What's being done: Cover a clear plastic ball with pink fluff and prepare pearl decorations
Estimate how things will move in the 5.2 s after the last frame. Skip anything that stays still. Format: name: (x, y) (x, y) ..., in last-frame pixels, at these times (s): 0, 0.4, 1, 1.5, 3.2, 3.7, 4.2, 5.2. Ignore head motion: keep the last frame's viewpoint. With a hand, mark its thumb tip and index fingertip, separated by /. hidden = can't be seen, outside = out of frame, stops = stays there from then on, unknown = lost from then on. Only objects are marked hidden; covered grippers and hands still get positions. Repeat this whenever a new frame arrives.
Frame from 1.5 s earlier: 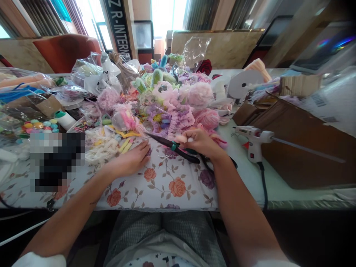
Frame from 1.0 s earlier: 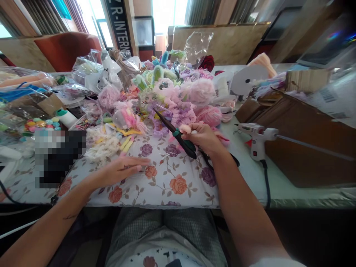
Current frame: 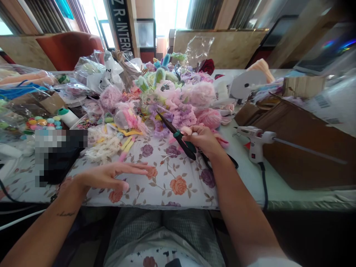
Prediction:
green-handled pliers: (178, 136) (177, 136) (173, 139) (147, 141) (236, 106) (231, 108) stops
small white pom-pom: (195, 133) (194, 134) hidden hidden (173, 141) stops
pink and peach fuzzy pipe cleaner: (186, 131) (185, 131) (182, 134) (177, 133) (161, 142) stops
left hand: (129, 190)/(147, 177) (115, 233)/(144, 209) (171, 135)/(172, 137) (139, 133)/(143, 133) (156, 142)/(162, 137) (160, 144)/(167, 140) (143, 133)/(144, 131) (154, 146)/(155, 147)
right hand: (181, 137)/(188, 137) (181, 138)/(188, 137) (177, 140)/(184, 139) (172, 142)/(174, 140) (237, 96)/(237, 100) (223, 93)/(224, 96) (225, 98)/(225, 102) (174, 144)/(172, 142)

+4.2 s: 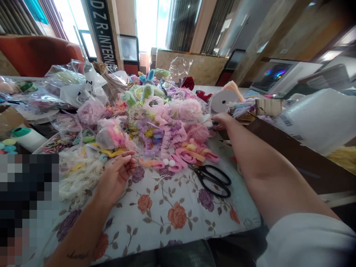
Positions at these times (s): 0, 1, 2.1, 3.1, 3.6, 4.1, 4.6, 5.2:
small white pom-pom: (166, 162) (165, 162) (157, 165) (157, 169) stops
left hand: (132, 156)/(134, 152) (145, 169)/(147, 169) (157, 168)/(157, 163) (158, 170)/(156, 167) stops
right hand: (209, 113)/(209, 116) (168, 164)/(164, 161) (158, 168)/(152, 164) (157, 168)/(155, 169) (155, 168)/(154, 169) (157, 169)/(153, 169) (156, 169)/(153, 169) (157, 167)/(157, 169)

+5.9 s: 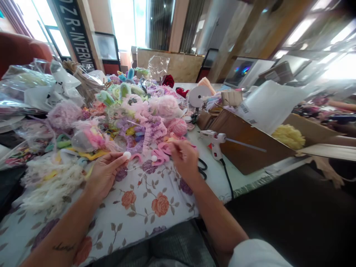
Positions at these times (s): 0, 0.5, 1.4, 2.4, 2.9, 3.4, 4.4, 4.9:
white hot glue gun: (215, 141) (216, 140) (160, 177) (157, 177) (156, 177) (155, 178) (152, 177) (211, 157)
small white pom-pom: (127, 155) (131, 158) (128, 157) (129, 158) (129, 158) (129, 157) (127, 156) (119, 150)
left hand: (128, 156)/(124, 154) (130, 158)/(129, 156) (128, 157)/(125, 156) (129, 158)/(126, 158) (129, 158)/(126, 158) (129, 158)/(125, 158) (127, 157)/(123, 156) (117, 152)/(114, 150)
right hand: (172, 146)/(168, 146) (209, 147)/(211, 149) (153, 187)/(150, 185) (150, 185)/(153, 193) (150, 185)/(153, 192) (150, 185)/(153, 192) (149, 185)/(149, 186) (199, 163)/(197, 164)

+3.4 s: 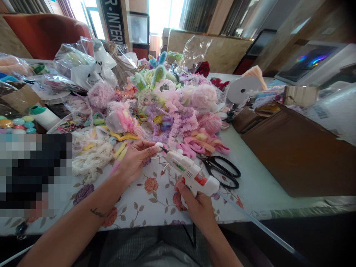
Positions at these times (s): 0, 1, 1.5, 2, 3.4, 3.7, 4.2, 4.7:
white hot glue gun: (190, 174) (188, 173) (264, 167) hidden (258, 150) stops
small white pom-pom: (159, 146) (157, 145) (150, 137) (150, 139) (154, 142) (157, 144) (161, 148) (163, 150)
short pearl string: (174, 163) (174, 163) (174, 163) (174, 163) (159, 157) (159, 156) stops
left hand: (159, 147)/(154, 146) (158, 145)/(154, 144) (149, 139)/(144, 136) (151, 139)/(147, 138) (155, 142)/(150, 142) (158, 144)/(153, 144) (162, 148)/(159, 147) (165, 152)/(161, 147)
right hand: (178, 179)/(178, 186) (177, 179)/(174, 179) (238, 169)/(232, 169) unknown

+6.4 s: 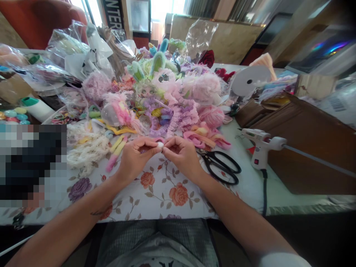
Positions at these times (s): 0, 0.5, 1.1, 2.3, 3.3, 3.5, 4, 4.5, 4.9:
short pearl string: hidden hidden (161, 150) hidden (163, 146) (167, 146) (168, 149) stops
right hand: (163, 148)/(166, 151) (162, 147)/(162, 148) (163, 145)/(162, 146) (163, 146)/(160, 146) (160, 146)/(160, 143) (162, 145)/(160, 142) (164, 146)/(161, 145) (164, 148)/(161, 148) (162, 147)/(161, 144)

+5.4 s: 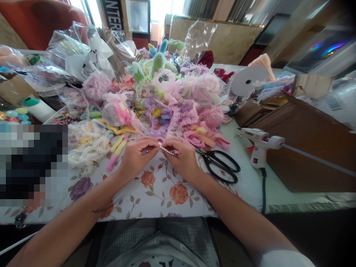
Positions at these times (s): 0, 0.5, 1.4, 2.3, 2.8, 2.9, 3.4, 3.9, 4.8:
small white pom-pom: (160, 144) (156, 141) (145, 130) (151, 142) (149, 138) (149, 137) (155, 140) (162, 144) (161, 146)
small white pom-pom: hidden hidden (177, 146) (177, 146) (176, 133) (173, 132) stops
short pearl string: (168, 151) (165, 146) (135, 127) (146, 134) (145, 129) (144, 128) (149, 147) (156, 153) (155, 154)
left hand: (159, 147)/(161, 147) (160, 144)/(158, 138) (146, 129)/(143, 128) (152, 139)/(150, 138) (152, 136)/(150, 135) (151, 135)/(148, 134) (156, 142)/(155, 136) (161, 146)/(163, 143) (160, 147)/(164, 144)
right hand: (163, 148)/(161, 148) (160, 146)/(162, 142) (179, 156)/(173, 149) (156, 177)/(155, 182) (178, 138)/(174, 136) (177, 138)/(172, 134) (160, 141)/(158, 137) (161, 149)/(165, 143) (162, 146)/(165, 146)

